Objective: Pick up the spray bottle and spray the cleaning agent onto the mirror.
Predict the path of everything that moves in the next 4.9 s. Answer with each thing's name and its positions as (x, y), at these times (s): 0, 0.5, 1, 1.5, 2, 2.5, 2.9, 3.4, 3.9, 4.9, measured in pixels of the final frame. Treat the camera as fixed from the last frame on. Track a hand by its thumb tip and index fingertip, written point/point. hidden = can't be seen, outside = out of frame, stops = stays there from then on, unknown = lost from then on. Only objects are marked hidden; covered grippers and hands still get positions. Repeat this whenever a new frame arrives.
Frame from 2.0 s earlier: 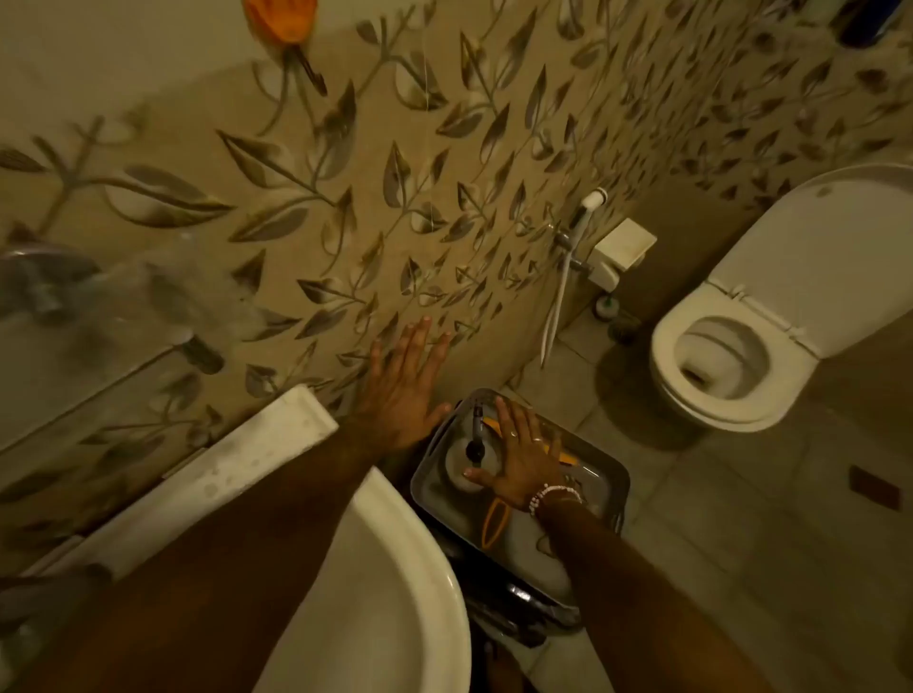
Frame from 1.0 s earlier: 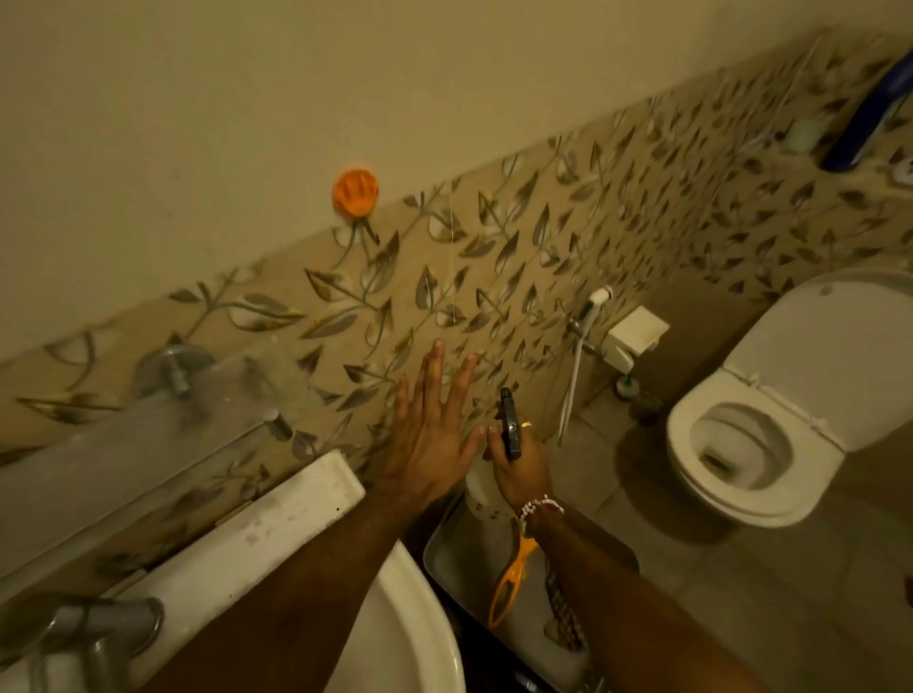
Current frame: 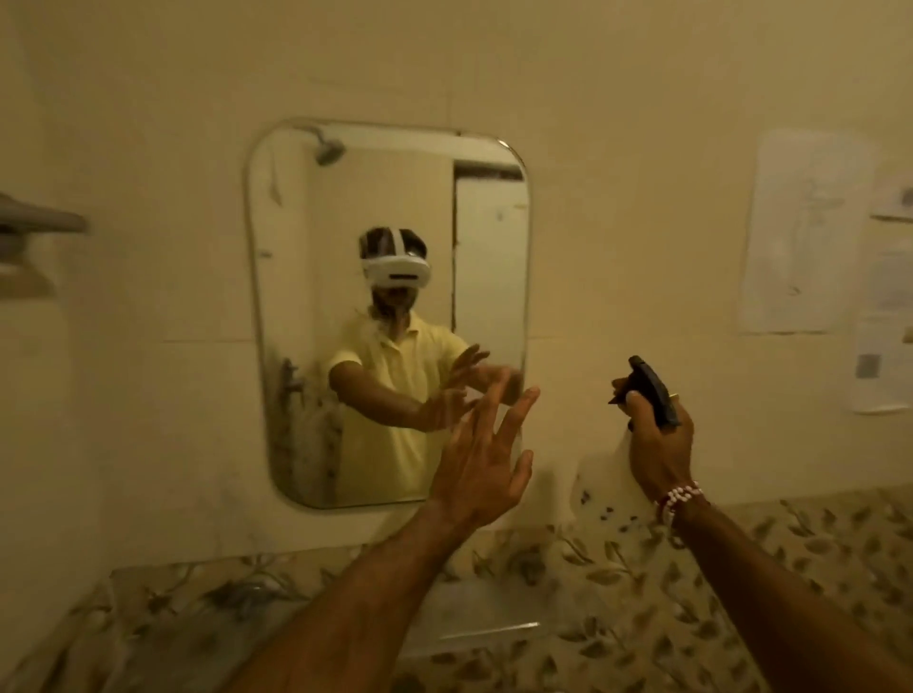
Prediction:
translucent white spray bottle with black trigger: (616, 479) (461, 348) (464, 354) (451, 378) (492, 411) (425, 466) (446, 487) (443, 521) (431, 555) (434, 625)
left hand: (533, 454)/(529, 384) (377, 376)/(365, 305) (345, 382)/(326, 308) (341, 393)/(321, 320) (325, 410)/(306, 335) (316, 424)/(296, 350) (306, 434)/(287, 363) (330, 429)/(312, 355) (300, 443)/(281, 373) (316, 470)/(297, 403)
right hand: (629, 394)/(619, 385) (452, 240)/(455, 250) (458, 238)/(458, 255) (421, 270)/(426, 282) (496, 297)/(502, 311) (393, 362)/(397, 368) (441, 376)/(443, 381) (415, 410)/(422, 417) (424, 439)/(428, 444) (428, 503)/(431, 519)

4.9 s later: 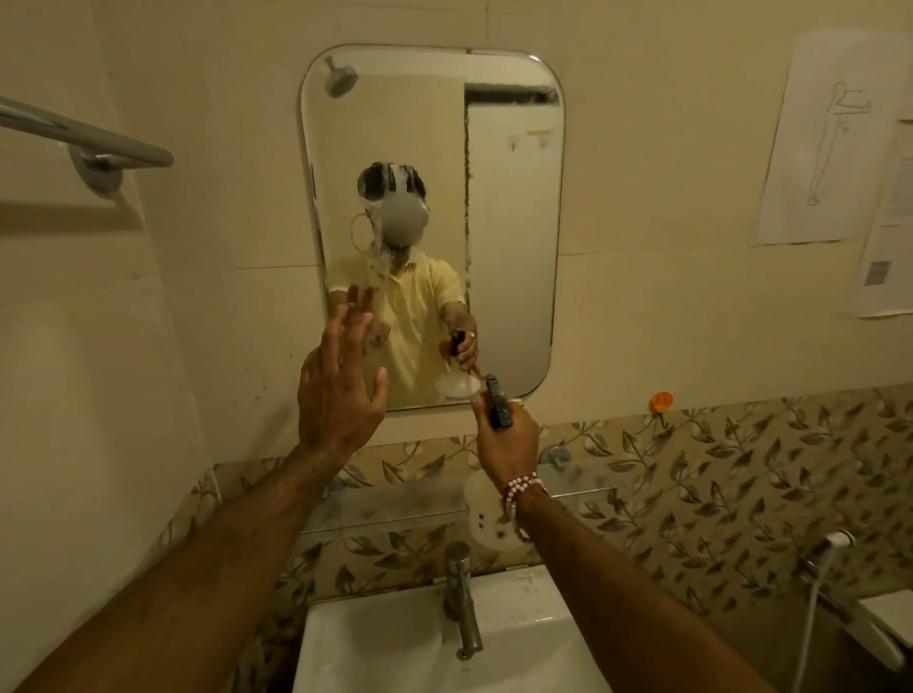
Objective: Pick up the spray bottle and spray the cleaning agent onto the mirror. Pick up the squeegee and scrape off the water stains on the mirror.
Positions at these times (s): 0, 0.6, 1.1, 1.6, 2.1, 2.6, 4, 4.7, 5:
translucent white spray bottle with black trigger: (494, 486) (547, 495) (676, 532) (748, 549) (734, 591) (709, 678) outside stops
orange plastic squeegee: hidden hidden outside outside outside outside outside (809, 576) (775, 460)
left hand: (387, 372)/(368, 315) (460, 377)/(442, 324) (610, 429)/(586, 378) (713, 457)/(684, 414) (720, 520)/(705, 482) (684, 631)/(683, 577) (676, 663)/(678, 601) (753, 566)/(746, 501) (731, 481)/(723, 418)
right hand: (482, 396)/(484, 410) (536, 401)/(539, 417) (663, 436)/(663, 447) (722, 473)/(741, 468) (709, 549)/(740, 528) (687, 647)/(720, 627) outside (801, 602)/(796, 606) (767, 486)/(766, 489)

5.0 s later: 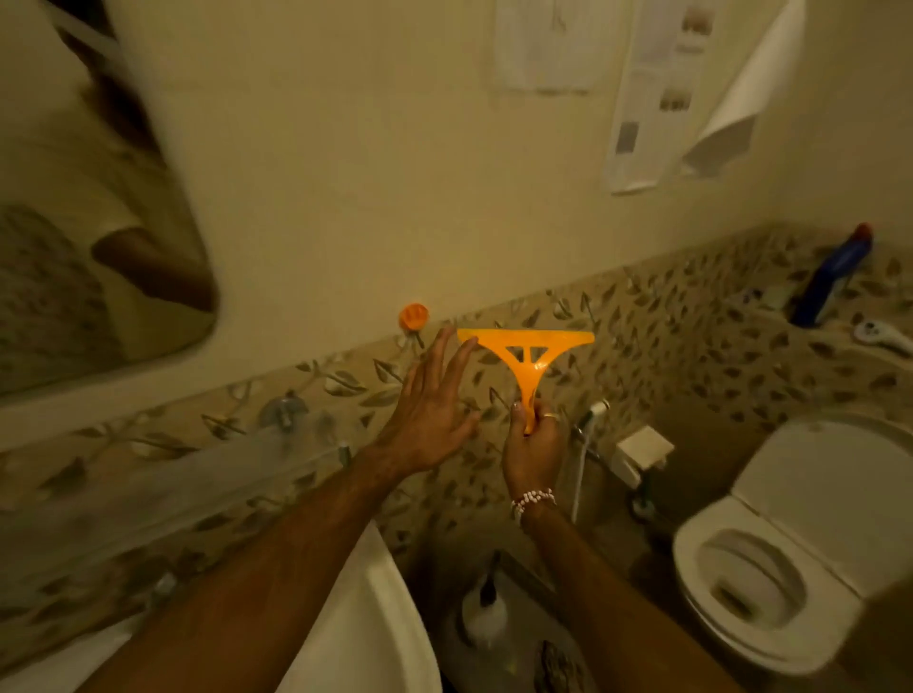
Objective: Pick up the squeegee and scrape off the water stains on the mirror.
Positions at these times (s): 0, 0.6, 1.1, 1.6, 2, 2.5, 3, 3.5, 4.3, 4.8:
orange plastic squeegee: (528, 366) (132, 72) outside outside outside outside outside outside outside outside
left hand: (476, 406)/(465, 333) (63, 302)/outside outside outside outside outside outside outside outside outside
right hand: (516, 399)/(519, 399) (90, 154)/(88, 157) outside outside outside outside outside outside outside outside

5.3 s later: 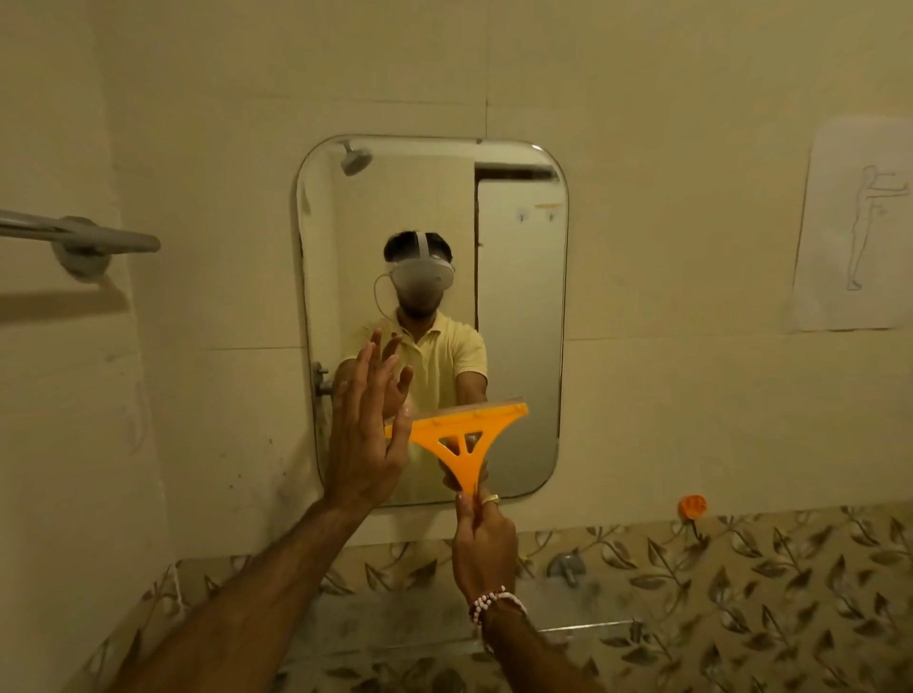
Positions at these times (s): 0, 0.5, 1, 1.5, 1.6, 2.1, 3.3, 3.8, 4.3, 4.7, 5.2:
orange plastic squeegee: (464, 453) (484, 477) (536, 236) (551, 197) (559, 227) (551, 387) (351, 507) (348, 499) (405, 493) (441, 496) (504, 495)
left hand: (406, 404)/(393, 355) (404, 405)/(391, 356) (404, 343)/(384, 284) (393, 340)/(368, 282) (392, 343)/(368, 286) (407, 377)/(384, 323) (305, 412)/(306, 367) (305, 428)/(307, 387) (338, 437)/(343, 394) (366, 439)/(370, 396) (411, 440)/(416, 397)
right hand: (464, 493)/(460, 488) (485, 513)/(479, 522) (534, 270)/(525, 289) (555, 227)/(548, 246) (558, 257)/(549, 276) (551, 425)/(541, 438) (379, 529)/(396, 522) (375, 506)/(399, 504) (435, 506)/(460, 508) (475, 507)/(491, 502) (536, 511)/(545, 503)

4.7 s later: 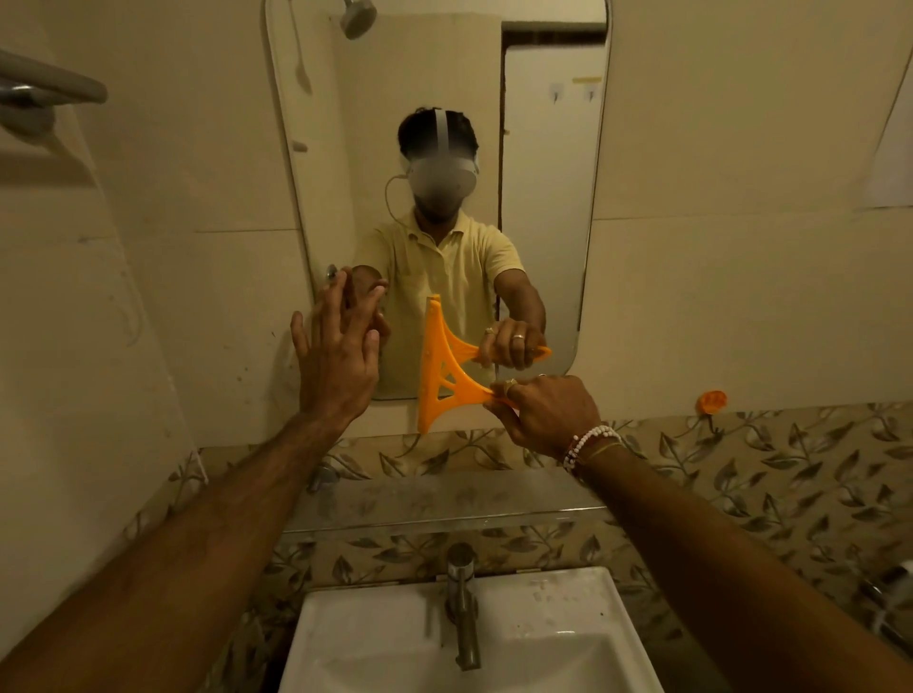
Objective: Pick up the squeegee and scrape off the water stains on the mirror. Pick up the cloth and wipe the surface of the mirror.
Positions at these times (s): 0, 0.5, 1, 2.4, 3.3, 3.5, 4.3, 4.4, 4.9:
orange plastic squeegee: (452, 387) (519, 387) (588, 388) (762, 474) outside outside outside stops
left hand: (373, 331)/(374, 284) (420, 332)/(425, 286) (456, 341)/(465, 294) (673, 438)/(684, 392) (805, 638)/(807, 597) (790, 657)/(788, 619) outside/(770, 680) outside/(774, 681) outside/(785, 685)
right hand: (488, 397)/(504, 395) (551, 402)/(561, 395) (623, 407)/(632, 402) (773, 516)/(771, 533) outside outside outside outside outside

